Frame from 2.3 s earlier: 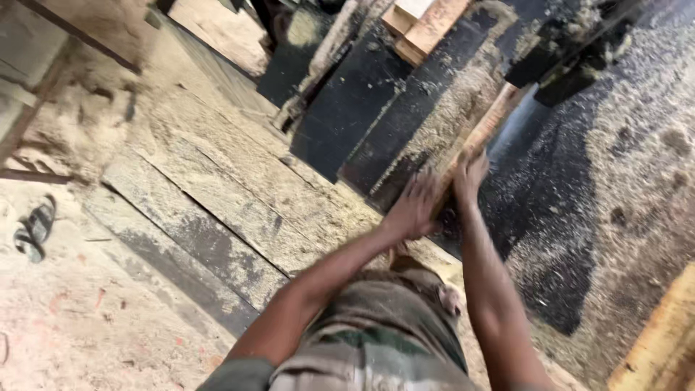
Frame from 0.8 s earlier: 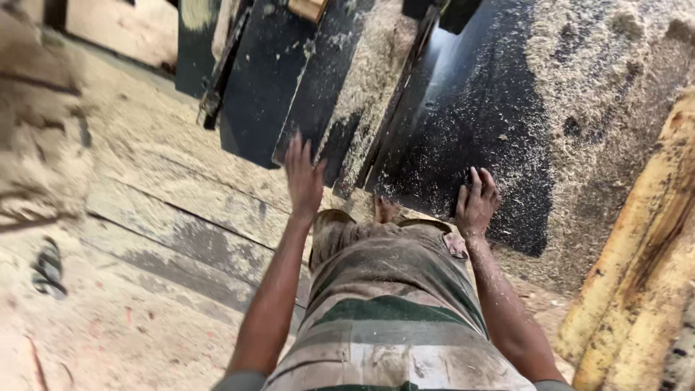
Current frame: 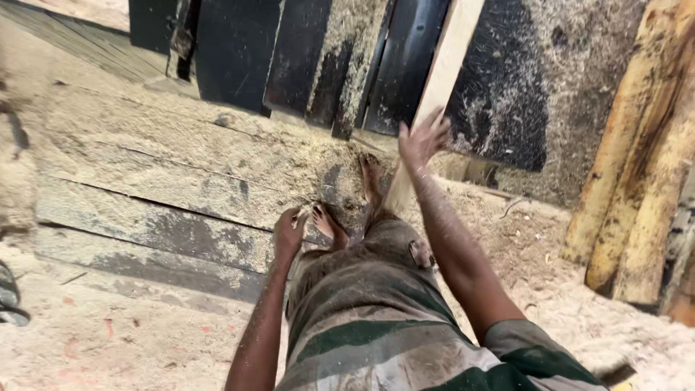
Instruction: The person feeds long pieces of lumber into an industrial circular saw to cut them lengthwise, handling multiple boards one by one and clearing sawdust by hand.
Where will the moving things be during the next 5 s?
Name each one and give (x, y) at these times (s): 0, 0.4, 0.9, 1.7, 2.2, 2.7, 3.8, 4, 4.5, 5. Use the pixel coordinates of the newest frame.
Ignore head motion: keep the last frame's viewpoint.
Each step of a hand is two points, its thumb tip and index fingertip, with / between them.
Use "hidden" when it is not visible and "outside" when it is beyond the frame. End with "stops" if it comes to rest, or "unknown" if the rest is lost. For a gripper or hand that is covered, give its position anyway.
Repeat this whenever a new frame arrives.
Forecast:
thin pale sawn plank: (443, 76) (391, 120) (355, 75) (364, 15) outside outside hidden hidden hidden hidden
curved yellow wood slab: (662, 195) (662, 195) (662, 195) (662, 195) (662, 195) (662, 195) (662, 195) (662, 195) (570, 73) (451, 107)
left hand: (307, 212)/(299, 207) (365, 238)/(340, 206) (346, 224)/(340, 217) (361, 140)/(336, 108) (376, 74)/(360, 28) (367, 37)/outside (350, 187)/(337, 197) (378, 163)/(369, 159) (483, 172)/(460, 153) (404, 223)/(401, 215)
right hand: (400, 121)/(442, 106) (366, 169)/(386, 159) (338, 126)/(363, 116) (350, 66)/(373, 66) (360, 10)/(387, 1) (438, 122)/(455, 98) (609, 182)/(687, 164) (605, 175)/(681, 154) (483, 139)/(528, 145) (427, 188)/(432, 177)

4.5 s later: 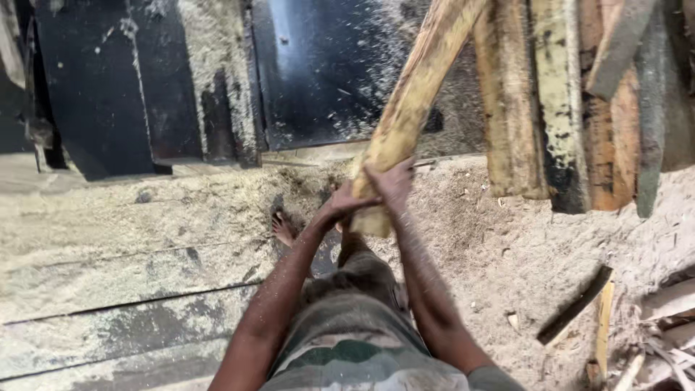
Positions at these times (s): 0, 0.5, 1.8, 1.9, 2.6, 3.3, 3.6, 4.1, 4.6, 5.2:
curved yellow wood slab: (418, 87) (311, 155) (222, 74) (222, 68) outside outside outside outside outside (296, 109)
left hand: (372, 200)/(352, 183) (319, 270)/(317, 260) (269, 207)/(266, 212) (267, 196)/(259, 198) (248, 65)/(202, 35) (238, 106)/(226, 72) (221, 48)/(199, 16) (225, 210)/(206, 206) (258, 299)/(258, 311) (283, 248)/(273, 230)
right hand: (364, 167)/(410, 158) (328, 230)/(333, 214) (275, 161)/(285, 147) (271, 149)/(283, 133) (256, 22)/(267, 11) (266, 54)/(277, 44) outside outside (408, 72)/(454, 81) (274, 173)/(305, 134)

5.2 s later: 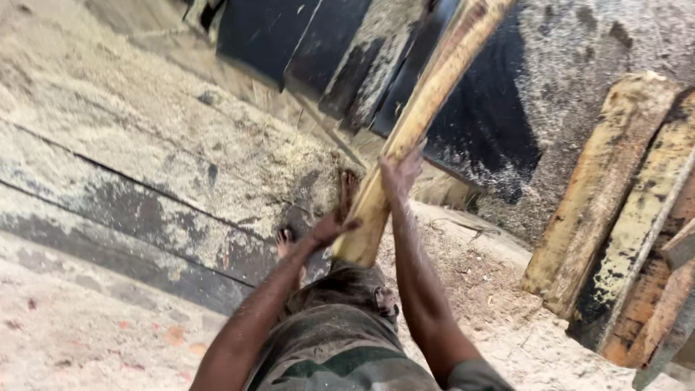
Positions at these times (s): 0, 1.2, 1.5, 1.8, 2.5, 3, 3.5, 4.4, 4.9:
curved yellow wood slab: (418, 114) (419, 30) (422, 18) (411, 38) (425, 21) outside (445, 27) (404, 122) (391, 98)
left hand: (354, 217)/(343, 196) (393, 146)/(364, 84) (406, 111)/(383, 48) (384, 152)/(367, 97) (365, 112)/(377, 87) (436, 17)/outside (318, 160)/(310, 149) (344, 230)/(336, 225) (325, 217)/(317, 216)
right hand: (379, 151)/(426, 138) (364, 93)/(405, 88) (381, 50)/(426, 47) (394, 84)/(417, 70) (411, 94)/(413, 92) outside outside (364, 160)/(406, 149) (347, 140)/(375, 127)

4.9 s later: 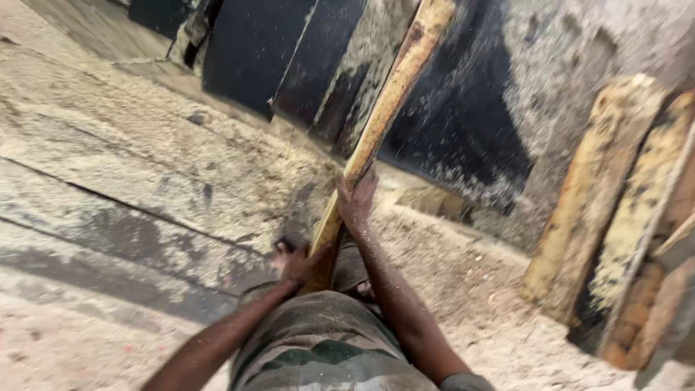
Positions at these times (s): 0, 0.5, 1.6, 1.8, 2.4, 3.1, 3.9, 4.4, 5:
curved yellow wood slab: (378, 128) (411, 24) (388, 70) (390, 66) (425, 4) outside (379, 175) (370, 138) (372, 70)
left hand: (327, 247)/(318, 245) (385, 172)/(358, 119) (350, 177)/(349, 149) (353, 165)/(353, 141) (383, 50)/(386, 17) (308, 197)/(300, 188) (340, 285)/(334, 275) (324, 249)/(319, 253) (351, 181)/(329, 146)
right hand: (340, 173)/(365, 158) (355, 120)/(384, 119) (379, 147)/(383, 135) (384, 138)/(386, 129) (446, 16)/(439, 17) (386, 140)/(394, 115) (342, 237)/(359, 221) (329, 201)/(349, 186) (335, 131)/(359, 127)

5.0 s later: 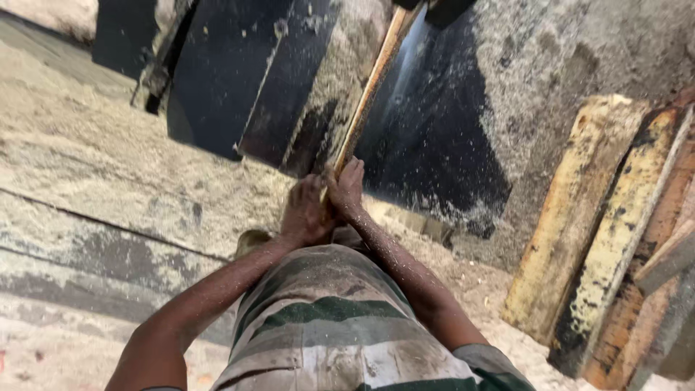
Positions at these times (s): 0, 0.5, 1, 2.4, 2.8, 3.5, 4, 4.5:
curved yellow wood slab: (367, 98) (385, 74) (387, 110) hidden hidden hidden hidden hidden
thick rough tan wood slab: (573, 217) (573, 217) (573, 217) (573, 217) (573, 217) (561, 255) (552, 214) (450, 225)
left hand: (343, 214)/(321, 179) (387, 136)/(366, 84) (364, 169)/(368, 147) (279, 334)/(262, 340) (280, 284)/(277, 279) (315, 301)/(305, 289) (505, 244)/(479, 243) (359, 311)/(348, 281)
right hand: (328, 161)/(354, 155) (377, 74)/(392, 76) (397, 139)/(393, 130) (444, 212)/(478, 208) (498, 370)/(486, 373) (559, 342)/(537, 326) (501, 268)/(476, 251) (434, 281)/(410, 261)

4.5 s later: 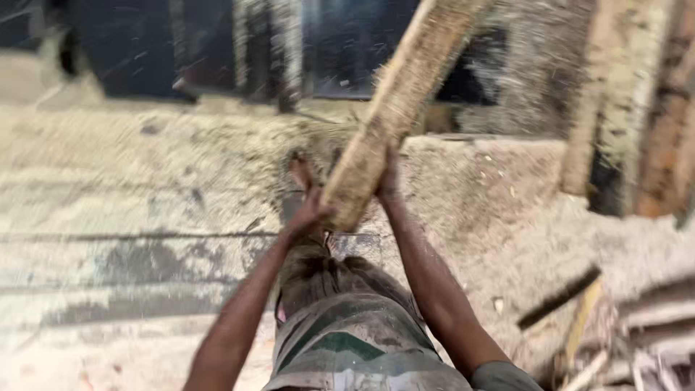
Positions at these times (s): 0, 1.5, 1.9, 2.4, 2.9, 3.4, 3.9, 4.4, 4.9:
thick rough tan wood slab: (402, 92) (263, 73) (260, 55) outside outside outside outside outside outside
left hand: (335, 206)/(322, 186) (307, 246)/(285, 216) (301, 240)/(279, 209) (307, 174)/(282, 150) (313, 97)/(279, 57) (320, 43)/(284, 5) (298, 101)/(289, 68) (291, 59)/(281, 25) outside
right hand: (395, 152)/(374, 145) (319, 175)/(331, 165) (313, 164)/(325, 155) (321, 98)/(340, 96) (327, 26)/(344, 34) outside (331, 49)/(345, 39) (324, 1)/outside outside

